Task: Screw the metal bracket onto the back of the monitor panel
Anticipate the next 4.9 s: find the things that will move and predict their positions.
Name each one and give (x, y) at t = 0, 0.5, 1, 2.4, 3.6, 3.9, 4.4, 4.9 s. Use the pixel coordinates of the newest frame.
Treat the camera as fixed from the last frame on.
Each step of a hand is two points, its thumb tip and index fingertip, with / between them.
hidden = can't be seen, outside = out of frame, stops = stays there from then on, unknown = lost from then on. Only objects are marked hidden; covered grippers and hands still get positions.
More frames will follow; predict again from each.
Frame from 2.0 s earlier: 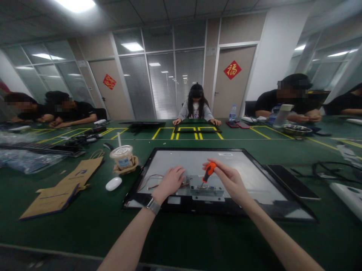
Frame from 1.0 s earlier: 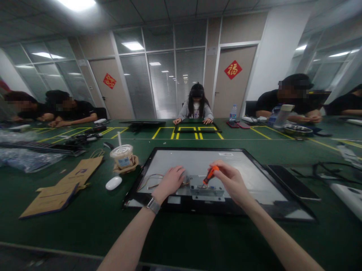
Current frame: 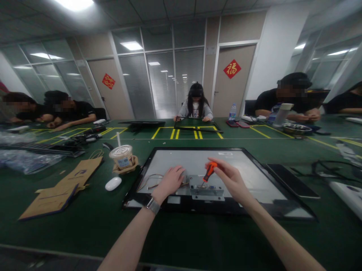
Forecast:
right hand: (214, 168)/(208, 160) (214, 168)/(207, 159) (212, 171)/(207, 164) (217, 166)/(210, 165) (216, 167)/(212, 170) (217, 165)/(211, 163) stops

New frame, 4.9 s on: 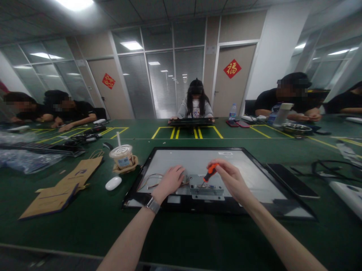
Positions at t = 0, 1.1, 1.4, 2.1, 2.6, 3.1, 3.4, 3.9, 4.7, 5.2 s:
orange and black screwdriver: (209, 175) (214, 170) (223, 170) stops
right hand: (216, 166)/(211, 165) (217, 166)/(216, 155) (220, 163)/(221, 155) (218, 165)/(219, 158) (225, 161)/(220, 162) (219, 163)/(219, 163) (224, 161)/(220, 163) (222, 161)/(218, 161) (223, 161)/(218, 159) (225, 160)/(219, 157)

